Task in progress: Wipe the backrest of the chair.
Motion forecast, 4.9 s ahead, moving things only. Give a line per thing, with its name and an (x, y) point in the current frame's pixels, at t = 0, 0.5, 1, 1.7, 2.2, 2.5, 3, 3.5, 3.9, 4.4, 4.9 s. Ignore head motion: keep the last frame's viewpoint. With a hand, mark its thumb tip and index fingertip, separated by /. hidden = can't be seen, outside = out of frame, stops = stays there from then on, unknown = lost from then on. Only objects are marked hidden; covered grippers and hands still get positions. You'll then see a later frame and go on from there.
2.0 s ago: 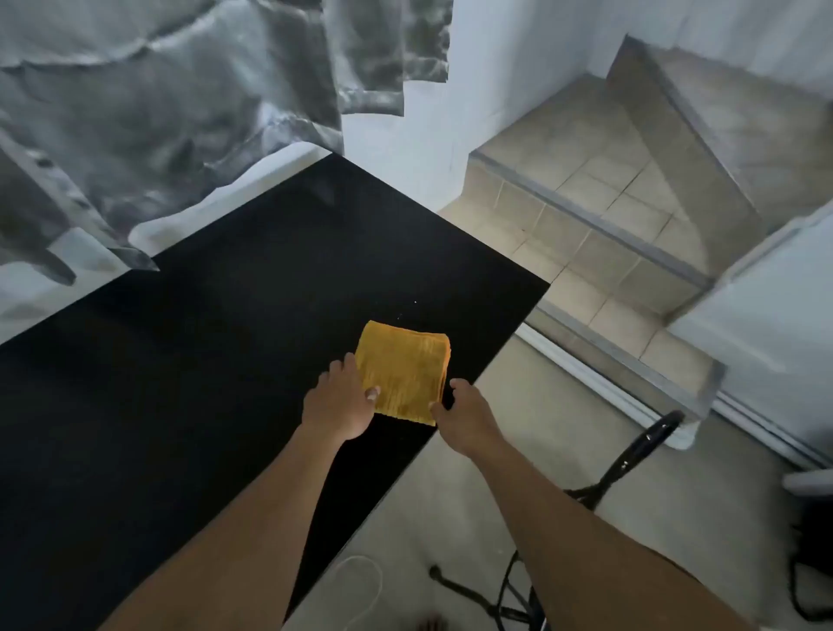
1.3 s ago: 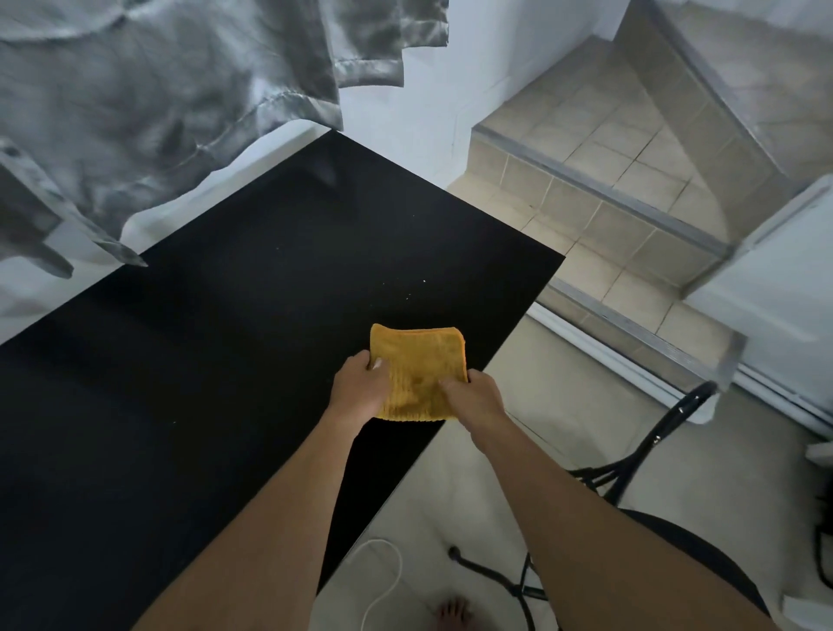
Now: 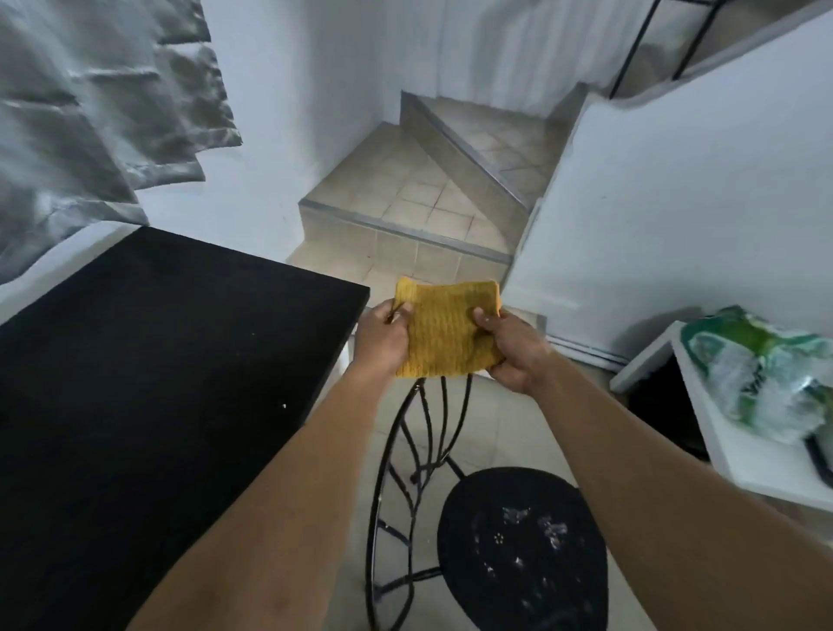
yellow cloth: (446, 328) (567, 448) (541, 540) outside (538, 600) (531, 560) (458, 541) (391, 546) (374, 517) (378, 492) (389, 465)
left hand: (407, 298)/(413, 300) (537, 419)/(533, 412) (519, 514)/(511, 500) (532, 597)/(524, 566) (499, 564)/(504, 551) (491, 543)/(493, 533) (379, 548)/(342, 520) (374, 574)/(361, 568) (377, 565)/(363, 556) (379, 564)/(360, 569) (377, 523)/(363, 541)
right hand: (470, 314)/(461, 308) (595, 447)/(589, 438) (569, 542)/(564, 528) outside/(562, 626) (578, 599)/(567, 577) (560, 559)/(560, 533) (482, 542)/(477, 510) (389, 550)/(376, 551) (381, 528)/(386, 476) (373, 493)/(362, 455) (374, 460)/(366, 437)

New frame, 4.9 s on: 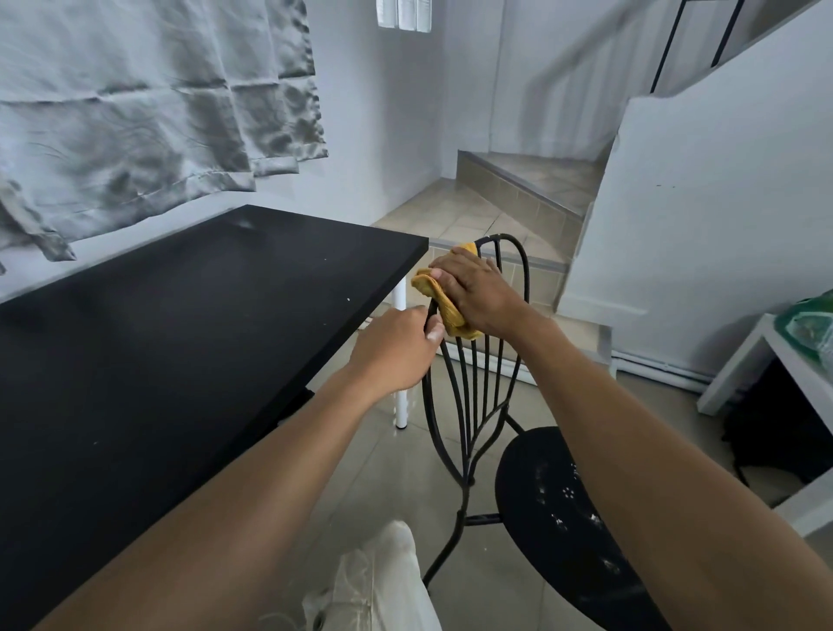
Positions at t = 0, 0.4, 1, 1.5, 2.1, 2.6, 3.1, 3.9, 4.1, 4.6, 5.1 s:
yellow cloth: (449, 291) (466, 270) (487, 254) (513, 262) (516, 300) (506, 368) (501, 387) (498, 242) (512, 238) (497, 261) (496, 342)
left hand: (436, 312)/(422, 335) (450, 283)/(431, 285) (447, 276)/(442, 269) (441, 274)/(440, 270) (475, 256)/(460, 255) (467, 251)/(468, 244) stops
right hand: (435, 271)/(427, 271) (460, 245)/(450, 245) (491, 225)/(480, 240) (508, 256)/(505, 245) (530, 293)/(524, 290) (513, 370)/(513, 361) (507, 386)/(507, 383) (508, 241)/(499, 242) (521, 243)/(510, 236) (496, 255)/(492, 263) (497, 339)/(490, 341)

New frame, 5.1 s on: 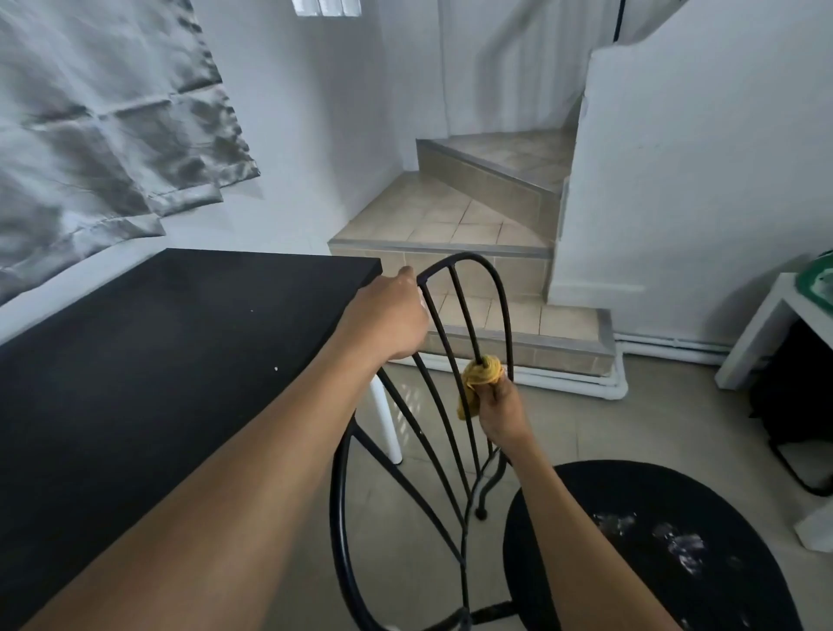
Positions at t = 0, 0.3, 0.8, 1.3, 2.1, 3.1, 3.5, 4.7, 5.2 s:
yellow cloth: (478, 384) (487, 427) (497, 433) (569, 391) (467, 339) (432, 351) (457, 430) (426, 347) (413, 376)
left hand: (413, 293)/(410, 283) (414, 290)/(411, 288) (414, 291)/(411, 289) (415, 289)/(410, 284) (419, 285)/(412, 287) (385, 351)/(377, 328) (366, 359)/(363, 334) (370, 372)/(366, 332) (365, 428)/(340, 347)
right hand: (478, 380)/(470, 383) (488, 438)/(484, 432) (499, 449)/(498, 446) (596, 379)/(562, 370) (505, 298)/(477, 297) (429, 330)/(431, 339) (451, 418)/(449, 424) (427, 347)/(409, 358) (414, 359)/(411, 369)

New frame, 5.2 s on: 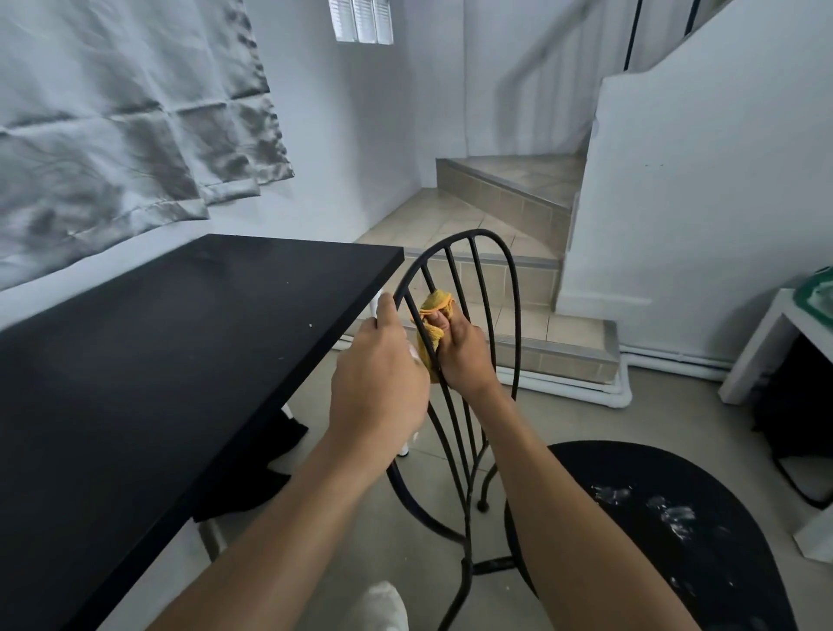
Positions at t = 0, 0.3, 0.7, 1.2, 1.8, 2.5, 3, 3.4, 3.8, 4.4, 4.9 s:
yellow cloth: (433, 327) (449, 382) (464, 450) (487, 363) (421, 304) (462, 481) (503, 445) (422, 360) (423, 367) (455, 511) (471, 497)
left hand: (398, 339)/(382, 274) (397, 331)/(383, 273) (389, 330)/(382, 278) (398, 326)/(386, 282) (388, 318)/(383, 286) (388, 327)/(389, 290) (385, 326)/(389, 292) (381, 356)/(374, 309) (388, 373)/(371, 324) (383, 375)/(371, 335) (386, 382)/(367, 331)
right hand: (435, 311)/(431, 323) (445, 373)/(438, 374) (466, 454)/(459, 450) (509, 351)/(487, 365) (411, 316)/(402, 330) (462, 497)/(459, 484) (522, 454)/(505, 456) (414, 370)/(401, 394) (408, 376)/(401, 388) (469, 500)/(454, 509) (488, 495)/(475, 505)

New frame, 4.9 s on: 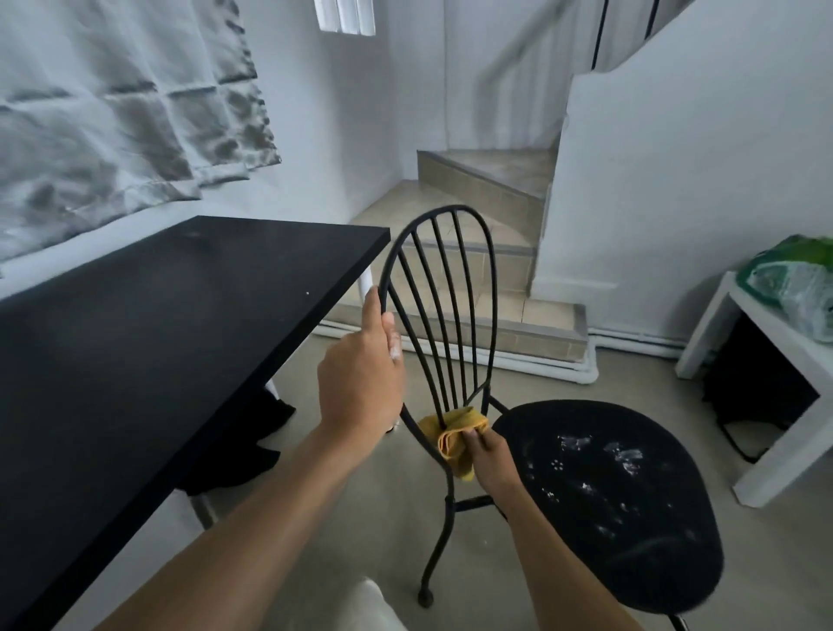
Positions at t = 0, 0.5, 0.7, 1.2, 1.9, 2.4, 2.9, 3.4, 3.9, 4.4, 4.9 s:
yellow cloth: (453, 437) (439, 353) (377, 367) (359, 336) (380, 399) (423, 455) (442, 485) (481, 479) (519, 415) (485, 394) (463, 436)
left hand: (387, 316)/(370, 277) (394, 245)/(400, 245) (410, 244)/(422, 247) (408, 268)/(431, 255) (391, 285)/(407, 241) (398, 298)/(401, 260) (392, 306)/(400, 261) (399, 302)/(405, 257) (393, 264)/(425, 277) (448, 304)/(459, 314) (446, 316)/(457, 315)
right hand: (468, 435)/(457, 444) (465, 332)/(436, 356) (394, 340)/(378, 369) (374, 293)/(367, 323) (380, 383)/(385, 402) (425, 450)/(417, 458) (442, 486)/(434, 481) (497, 486)/(484, 492) (531, 408)/(520, 414) (491, 388)/(483, 398) (466, 443)/(457, 449)

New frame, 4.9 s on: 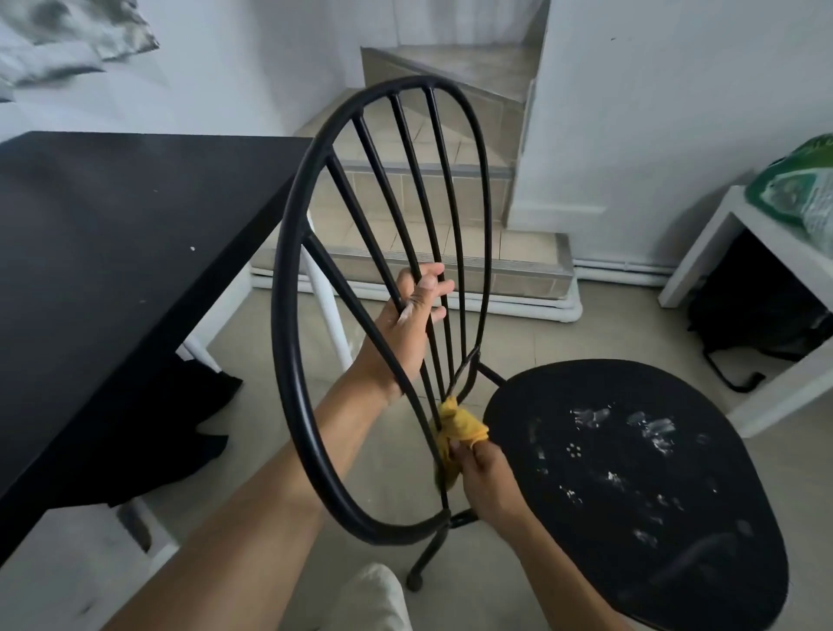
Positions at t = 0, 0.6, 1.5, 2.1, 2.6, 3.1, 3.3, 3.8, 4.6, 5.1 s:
yellow cloth: (456, 435) (484, 356) (487, 491) (462, 423) (478, 523) (465, 508) (450, 484) (442, 487) (442, 471) (467, 433)
left hand: (426, 274)/(441, 269) (432, 274)/(447, 269) (432, 278)/(453, 289) (433, 291)/(445, 301) (435, 290)/(448, 305) (432, 306)/(440, 307) (432, 307)/(441, 307) (441, 311)/(443, 310) (439, 311)/(441, 311) (437, 319)/(441, 316)
right hand: (460, 443)/(450, 456) (479, 354)/(471, 356) (502, 475)/(484, 476) (468, 430)/(455, 436) (509, 581)/(479, 531) (478, 548)/(451, 520) (463, 494)/(447, 502) (461, 485)/(450, 501) (453, 460)/(446, 470) (479, 422)/(466, 431)

